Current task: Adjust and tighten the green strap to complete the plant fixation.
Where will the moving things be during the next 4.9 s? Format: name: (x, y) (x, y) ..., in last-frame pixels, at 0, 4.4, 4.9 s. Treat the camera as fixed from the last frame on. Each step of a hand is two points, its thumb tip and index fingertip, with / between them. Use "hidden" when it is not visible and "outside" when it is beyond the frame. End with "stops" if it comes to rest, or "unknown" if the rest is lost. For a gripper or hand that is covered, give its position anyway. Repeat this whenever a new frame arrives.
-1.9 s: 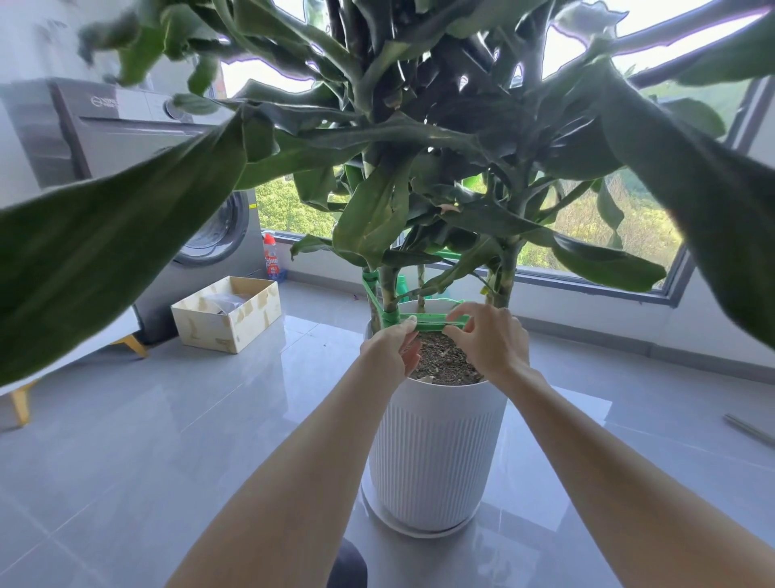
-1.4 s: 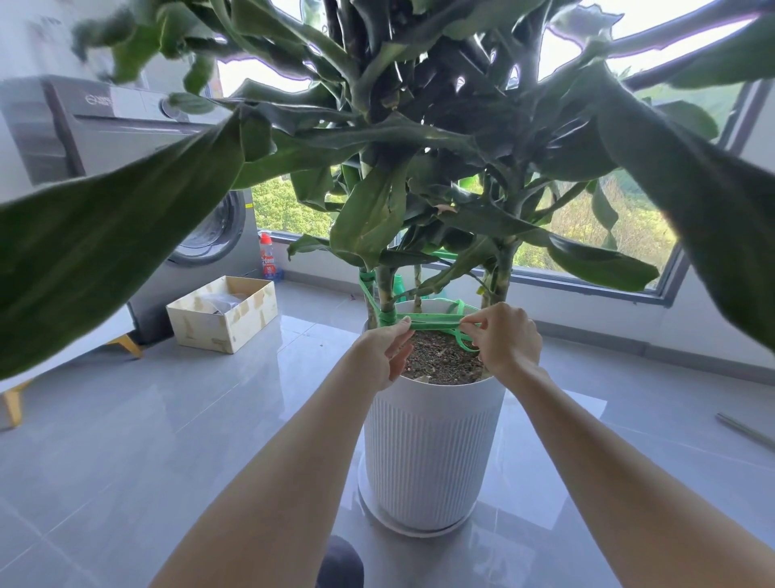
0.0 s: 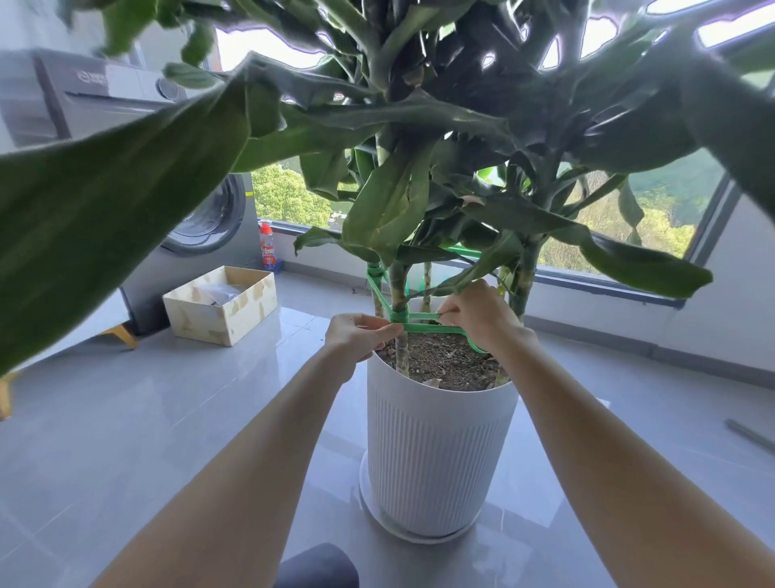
green plant strap: (426, 326) (609, 391) (609, 391)
leafy plant in white ribbed pot: (436, 400) (464, 413) (470, 421)
left hand: (403, 323)/(392, 326) (404, 380)/(409, 387) (415, 375)/(407, 375)
right hand: (450, 315)/(448, 312) (472, 406)/(499, 413) (470, 387)/(494, 417)

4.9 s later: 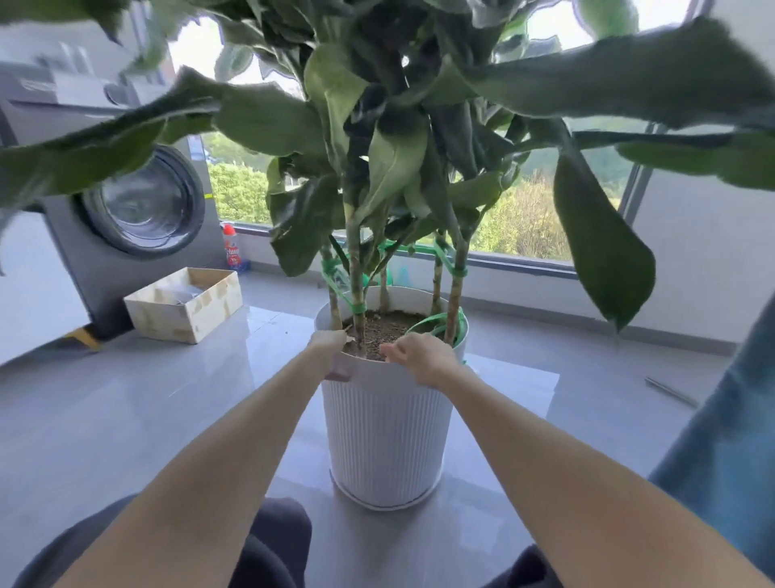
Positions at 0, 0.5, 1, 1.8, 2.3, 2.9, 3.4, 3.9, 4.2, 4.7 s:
green plant strap: (431, 323) (431, 323) (431, 323) (432, 336) (419, 349) (426, 346) (417, 344) (393, 354) (376, 338) (369, 358)
left hand: (342, 341)/(338, 343) (337, 319)/(340, 327) (341, 315)/(344, 320) (349, 316)/(350, 328) (388, 329)/(393, 336) (435, 337)/(428, 343) (404, 332)/(404, 333) (345, 345)/(352, 340) (297, 325)/(315, 321) (294, 306)/(292, 317)
right hand: (385, 346)/(403, 368) (413, 346)/(396, 338) (398, 327)/(391, 327) (427, 330)/(426, 345) (415, 377)/(411, 392) (417, 388)/(410, 399) (425, 391)/(429, 413) (432, 400)/(442, 409) (409, 405)/(421, 419) (428, 396)/(442, 419)

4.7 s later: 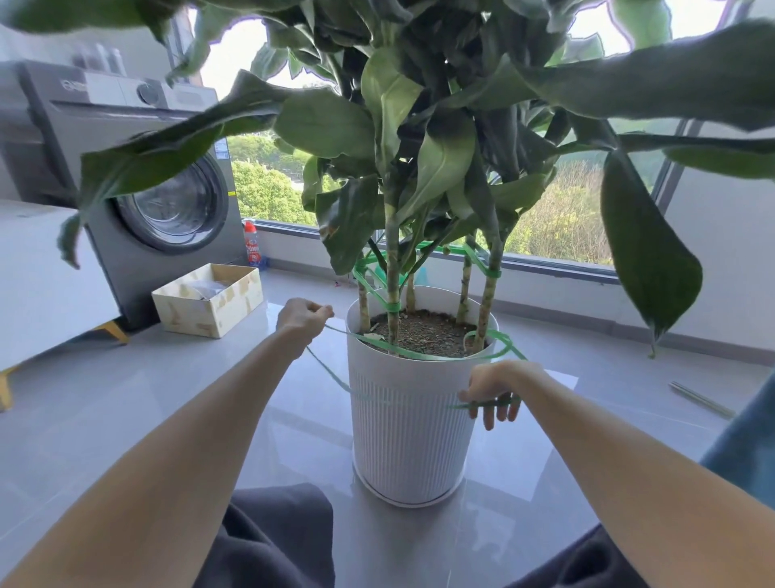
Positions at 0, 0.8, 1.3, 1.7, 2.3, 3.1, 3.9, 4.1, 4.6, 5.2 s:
green plant strap: (418, 356) (402, 421) (505, 403) (497, 406) (497, 405) (488, 407) (491, 412) (477, 402) (420, 397) (455, 394)
left hand: (330, 304)/(326, 315) (335, 318)/(337, 327) (354, 326)/(358, 329) (400, 340)/(407, 334) (400, 327)/(398, 348) (384, 320)/(384, 323) (366, 308)/(364, 310) (375, 308)/(371, 306) (382, 311)/(378, 312) (384, 311)/(384, 317)
right hand: (461, 395)/(475, 418) (461, 310)/(448, 319) (443, 356)/(455, 357) (437, 333)/(448, 337) (446, 328)/(449, 334) (433, 318)/(420, 318) (446, 304)/(445, 308) (421, 304)/(422, 304) (407, 306)/(408, 305) (412, 311)/(409, 310)

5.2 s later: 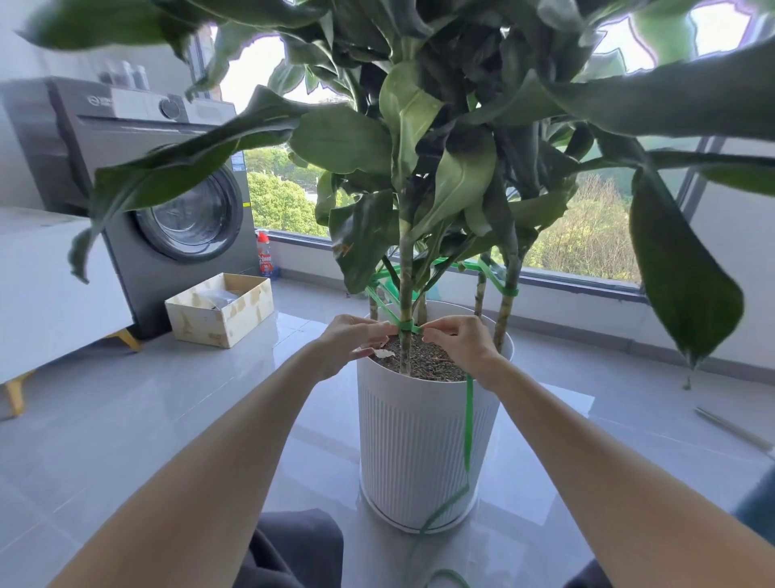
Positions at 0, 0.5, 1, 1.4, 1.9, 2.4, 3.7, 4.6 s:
green plant strap: (469, 418) (474, 422) (480, 425) (467, 426) (462, 426) (462, 426) (370, 427) (365, 425)
left hand: (396, 329)/(396, 335) (406, 332)/(385, 331) (407, 333)/(392, 329) (408, 331)/(393, 330) (410, 330)/(396, 328) (411, 328)/(395, 327) (405, 340)/(398, 336) (400, 329)/(398, 322)
right hand: (425, 330)/(422, 328) (430, 329)/(428, 329) (425, 334)/(422, 333) (425, 336)/(420, 330) (431, 337)/(421, 332) (428, 336)/(418, 331) (454, 360)/(412, 330) (451, 354)/(413, 330)

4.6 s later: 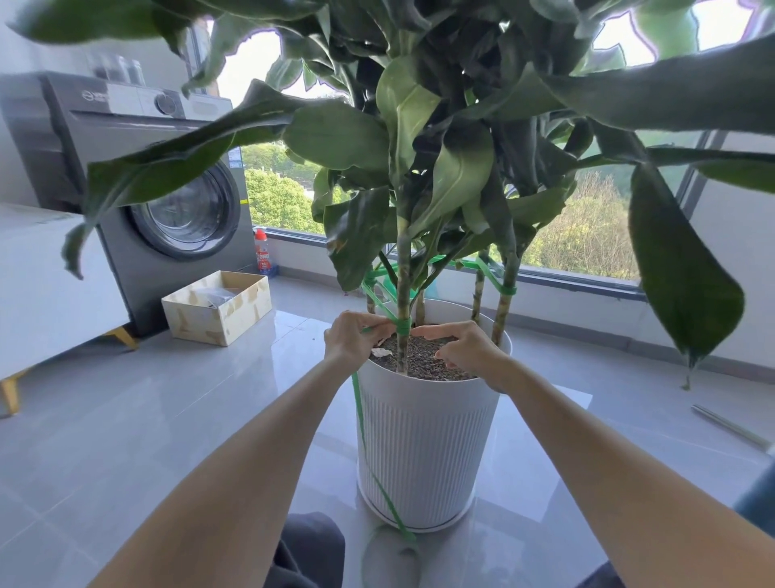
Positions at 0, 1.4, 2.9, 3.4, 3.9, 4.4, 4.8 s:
green plant strap: (361, 424) (372, 431) (417, 354) (440, 367) (462, 370) (474, 371) (464, 372)
left hand: (397, 328)/(394, 321) (396, 329)/(386, 325) (393, 330)/(389, 321) (387, 322)/(388, 322) (439, 341)/(453, 327) (460, 307)/(461, 317) (462, 306)/(460, 309)
right hand: (449, 353)/(410, 329) (456, 340)/(430, 326) (445, 319)/(450, 346) (489, 326)/(488, 347) (503, 323)/(507, 331) (511, 310)/(501, 314) (500, 304)/(481, 310)

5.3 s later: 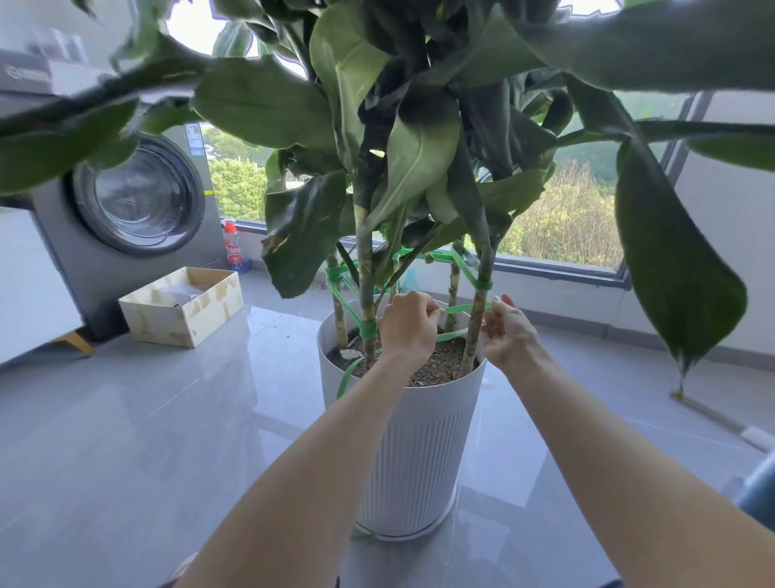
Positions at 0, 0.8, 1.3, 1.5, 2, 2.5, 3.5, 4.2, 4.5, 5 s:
green plant strap: (451, 336) (447, 364) (448, 337) (443, 352) (460, 367) (436, 374) (409, 335) (400, 329) (400, 329) (392, 330)
left hand: (440, 307)/(437, 307) (424, 343)/(431, 316) (391, 347)/(411, 338) (406, 338)/(409, 332) (450, 348)/(451, 362) (449, 356)/(453, 371) (372, 341)/(371, 349) (363, 333)/(357, 338) stops
right hand: (485, 301)/(492, 295) (489, 330)/(492, 364) (452, 423)/(454, 442) (424, 481)/(432, 504) (405, 471)/(415, 496) (409, 498)/(417, 519) (416, 525)/(424, 526) (396, 505)/(389, 490) (387, 430)/(376, 423) (396, 344)/(403, 342)

